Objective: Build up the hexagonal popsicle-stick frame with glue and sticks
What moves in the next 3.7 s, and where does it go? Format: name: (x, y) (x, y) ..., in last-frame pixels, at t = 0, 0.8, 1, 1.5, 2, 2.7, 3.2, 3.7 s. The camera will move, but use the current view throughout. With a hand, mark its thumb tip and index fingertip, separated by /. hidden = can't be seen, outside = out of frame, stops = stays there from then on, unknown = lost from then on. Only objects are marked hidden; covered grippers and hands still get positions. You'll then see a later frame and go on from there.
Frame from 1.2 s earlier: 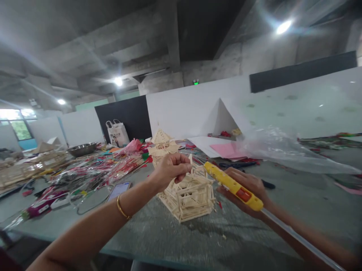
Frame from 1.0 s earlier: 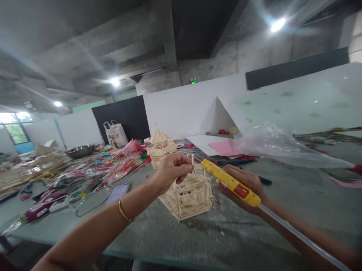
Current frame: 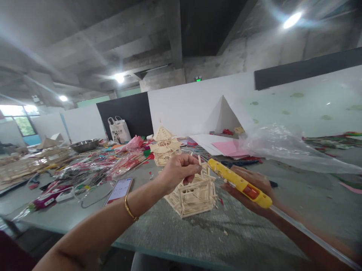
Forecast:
yellow hot glue gun: (239, 184) (241, 185) (240, 185) (241, 186) (240, 187) (239, 189) (239, 190) (236, 192)
short wooden stick: (200, 163) (199, 163) (199, 162) (198, 162) (197, 161) (195, 160) (194, 159) (189, 155)
left hand: (203, 168)/(197, 170) (203, 168)/(197, 170) (203, 168)/(197, 171) (202, 166)/(196, 169) (202, 165)/(194, 168) (200, 164)/(193, 166) (199, 165)/(191, 166) (192, 159)/(186, 161)
right hand: (224, 182)/(229, 184) (223, 182)/(231, 187) (224, 183)/(230, 186) (223, 184)/(230, 188) (222, 186)/(229, 189) (222, 187)/(231, 190) (221, 186)/(231, 191) (219, 188)/(230, 191)

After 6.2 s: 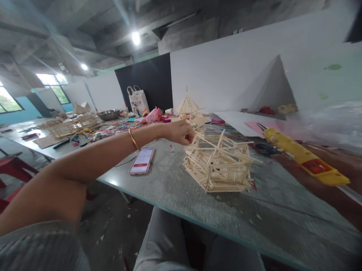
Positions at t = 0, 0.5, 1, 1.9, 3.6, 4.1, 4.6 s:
yellow hot glue gun: (302, 156) (300, 156) (299, 156) (298, 155) (280, 150) (274, 163) (290, 174)
left hand: (185, 142)/(188, 147) (185, 142)/(188, 147) (187, 141)/(189, 145) (189, 143)/(190, 147) (172, 195)/(176, 198) (172, 197)/(174, 196) (172, 198)/(174, 196)

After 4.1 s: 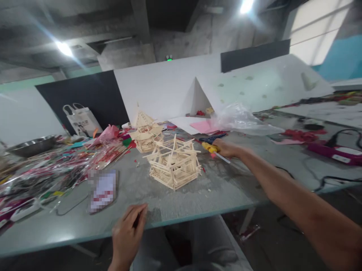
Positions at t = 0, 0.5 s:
yellow hot glue gun: (210, 148) (218, 152)
right hand: (210, 152)/(213, 150) (225, 148)/(218, 144)

